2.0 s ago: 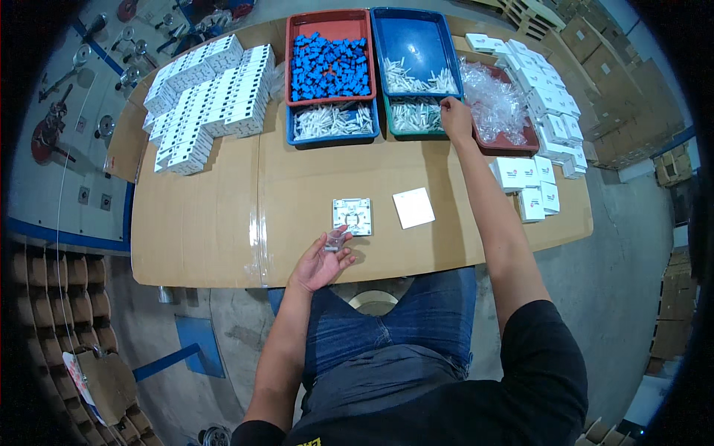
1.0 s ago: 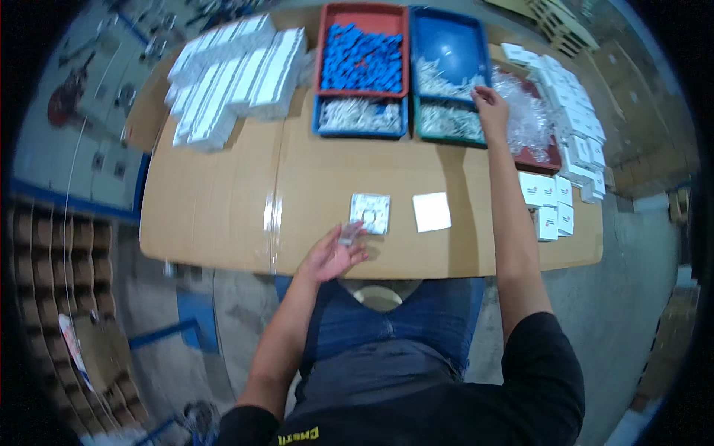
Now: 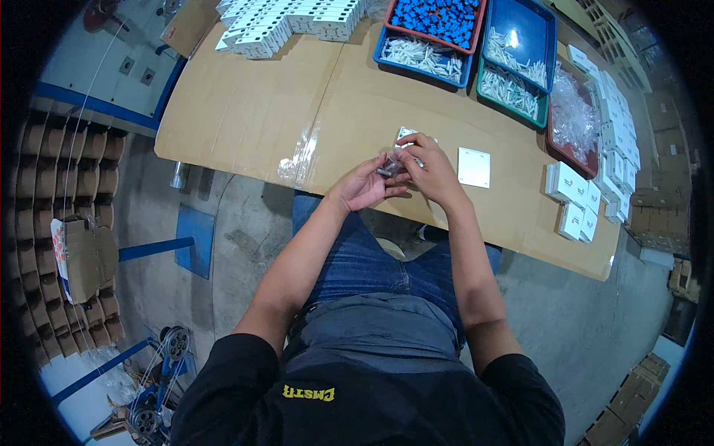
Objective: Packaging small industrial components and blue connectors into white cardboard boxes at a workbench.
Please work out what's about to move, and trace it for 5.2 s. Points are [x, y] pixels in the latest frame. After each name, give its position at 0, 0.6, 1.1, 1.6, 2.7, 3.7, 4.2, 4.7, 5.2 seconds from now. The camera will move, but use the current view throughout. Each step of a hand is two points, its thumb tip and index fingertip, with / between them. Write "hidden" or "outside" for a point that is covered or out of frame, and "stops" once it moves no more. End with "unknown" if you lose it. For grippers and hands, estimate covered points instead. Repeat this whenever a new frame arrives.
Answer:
small clear plastic parts bag: [389, 166] [392, 162] [386, 168] [384, 168] [407, 170] [411, 190] [415, 182] stops
small white plastic sleeve: hidden hidden hidden [515, 89] [438, 152] hidden hidden hidden hidden
left hand: [381, 152]/[402, 157] [378, 152]/[400, 157] [375, 154]/[400, 158] [373, 156]/[397, 160] [393, 153]/[416, 157] [413, 181]/[415, 180] [412, 174]/[415, 170] stops
right hand: [400, 154]/[398, 155] [400, 148]/[392, 152] [516, 102]/[515, 99] [513, 97]/[512, 93] [445, 152]/[448, 146] [426, 190]/[430, 186] [430, 184]/[428, 177] stops

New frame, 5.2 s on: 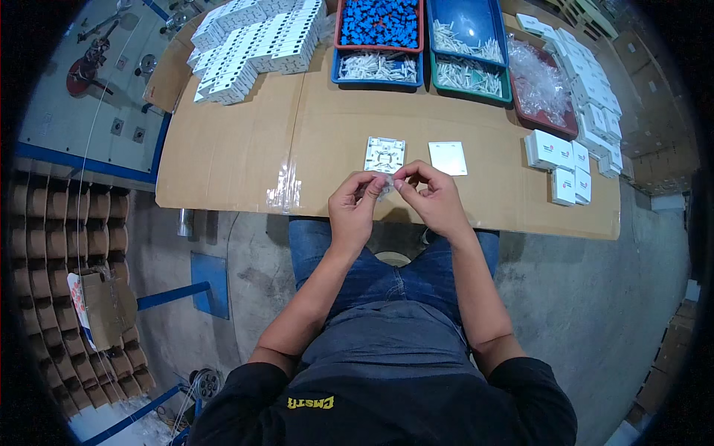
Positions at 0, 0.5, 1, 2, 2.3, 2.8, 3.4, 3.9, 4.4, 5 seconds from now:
small clear plastic parts bag: [387, 185] [388, 187] [382, 195] [386, 160] stops
left hand: [380, 179]/[383, 175] [381, 183]/[385, 180] [380, 185]/[382, 180] [379, 162]/[380, 155] [379, 159]/[379, 152] [380, 158]/[380, 152] [387, 171]/[385, 160] [385, 177]/[380, 162] [385, 178]/[376, 135] [392, 181]/[375, 143]
right hand: [396, 185]/[396, 180] [394, 189]/[396, 185] [392, 192]/[391, 188] [397, 161]/[398, 155] [397, 158]/[399, 155] [400, 152]/[399, 151] [406, 160]/[402, 159] [407, 165]/[405, 164] [405, 166]/[399, 161] [411, 62]/[410, 60]

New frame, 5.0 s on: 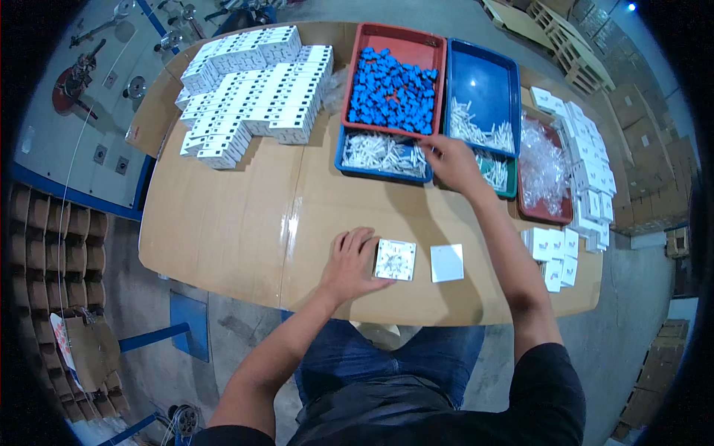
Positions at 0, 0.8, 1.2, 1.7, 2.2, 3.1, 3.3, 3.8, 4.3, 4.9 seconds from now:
small blue connector: hidden [388, 52] [428, 126] [459, 213] [436, 253] [384, 242] [383, 241] [382, 241] [381, 239] [381, 236]
right hand: [422, 152]/[420, 147] [388, 51]/[389, 43] [430, 128]/[424, 122] [457, 224]/[459, 200] [453, 261]/[432, 235] [388, 248]/[385, 236] [388, 249]/[386, 234] [387, 253]/[384, 239] [385, 256]/[384, 239] [440, 262]/[462, 251]

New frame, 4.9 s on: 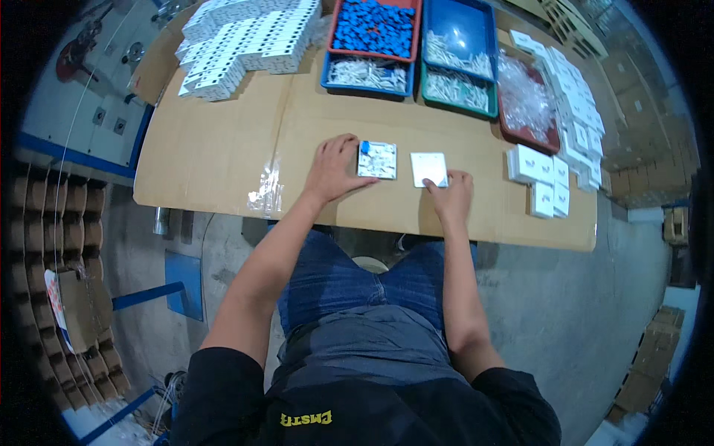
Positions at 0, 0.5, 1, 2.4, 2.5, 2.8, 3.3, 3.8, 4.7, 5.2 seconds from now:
small clear plastic parts bag: [378, 163] [367, 173] [366, 197] hidden hidden hidden hidden hidden hidden hidden
white square box base: [377, 161] [367, 176] [368, 196] [378, 210] [378, 210] [383, 194] [380, 205] [363, 191] [230, 129] [177, 102]
white square lid with logo: [430, 169] [456, 183] [434, 177] [383, 208] [383, 208] [385, 193] [379, 209] [361, 194] [213, 130] [170, 104]
small blue connector: [366, 147] [367, 159] [381, 185] hidden hidden hidden hidden hidden hidden hidden
left hand: [374, 181]/[359, 143] [352, 178]/[363, 162] [345, 178]/[378, 173] [362, 185]/[387, 188] [361, 186]/[386, 188] [363, 189]/[374, 177] [370, 212]/[370, 190] [355, 189]/[354, 179] [257, 163]/[249, 161] [261, 162]/[252, 161]
right hand: [428, 181]/[450, 172] [461, 174]/[457, 167] [460, 170]/[432, 151] [375, 237]/[374, 192] [374, 238]/[373, 192] [388, 209]/[401, 176] [384, 218]/[385, 197] [375, 205]/[392, 176] [246, 129]/[239, 112] [185, 109]/[175, 98]

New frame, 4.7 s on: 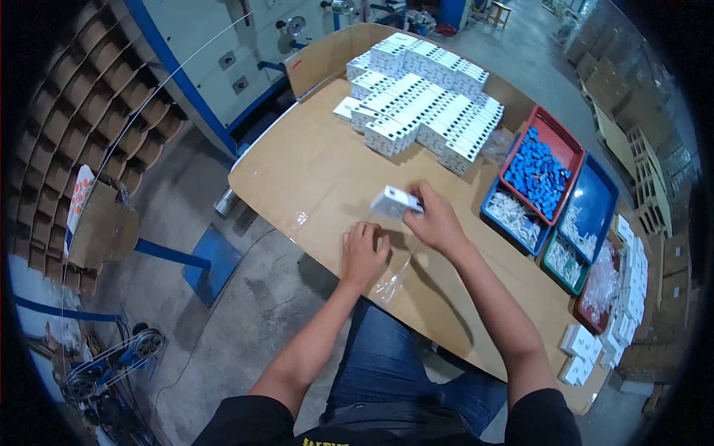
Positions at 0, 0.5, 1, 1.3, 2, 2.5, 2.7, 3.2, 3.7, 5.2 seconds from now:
white square box base: [396, 203] [331, 117] [337, 118] [336, 120] [340, 108] [345, 99] [357, 95] hidden hidden hidden
white square lid with logo: [395, 205] [332, 119] [338, 120] [337, 122] [340, 110] [346, 101] [358, 97] hidden hidden hidden
closed white box with ports: [347, 109] [347, 109] [336, 113] [334, 114] [337, 101] [345, 92] [356, 87] [353, 83] [347, 82] [344, 77]
left hand: [386, 238]/[378, 231] [393, 243]/[384, 234] [397, 246]/[386, 235] stops
right hand: [408, 212]/[408, 189] [333, 128]/[328, 108] [336, 123]/[335, 111] [337, 126]/[342, 116] [340, 111]/[347, 99] [350, 98]/[345, 84] [358, 94]/[352, 83] [358, 98]/[350, 83] [357, 123]/[346, 105] [345, 99]/[337, 81]

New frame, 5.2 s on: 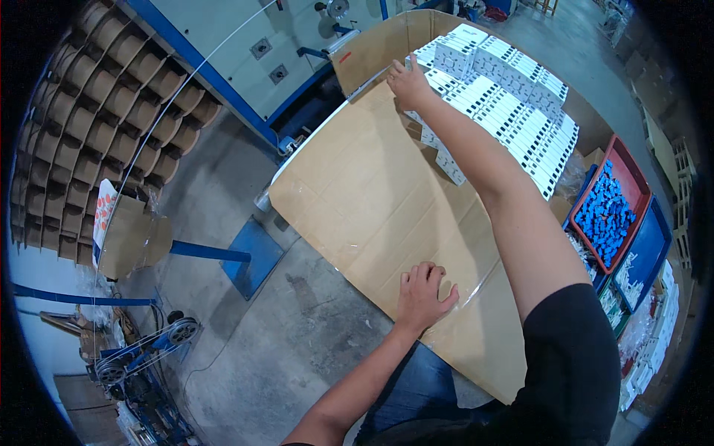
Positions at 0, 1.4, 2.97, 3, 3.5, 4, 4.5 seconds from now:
closed white box with ports: [398, 75] [420, 64] stops
bunch of closed white boxes: [492, 58] [492, 58] [486, 52] [485, 53] [513, 115] [489, 255] [484, 258]
right hand: [399, 100]/[389, 77] [443, 169]/[441, 134] [487, 61]/[488, 27] [486, 59]/[487, 25] [516, 148]/[515, 86] [482, 287]/[496, 244] [482, 252]/[504, 239]

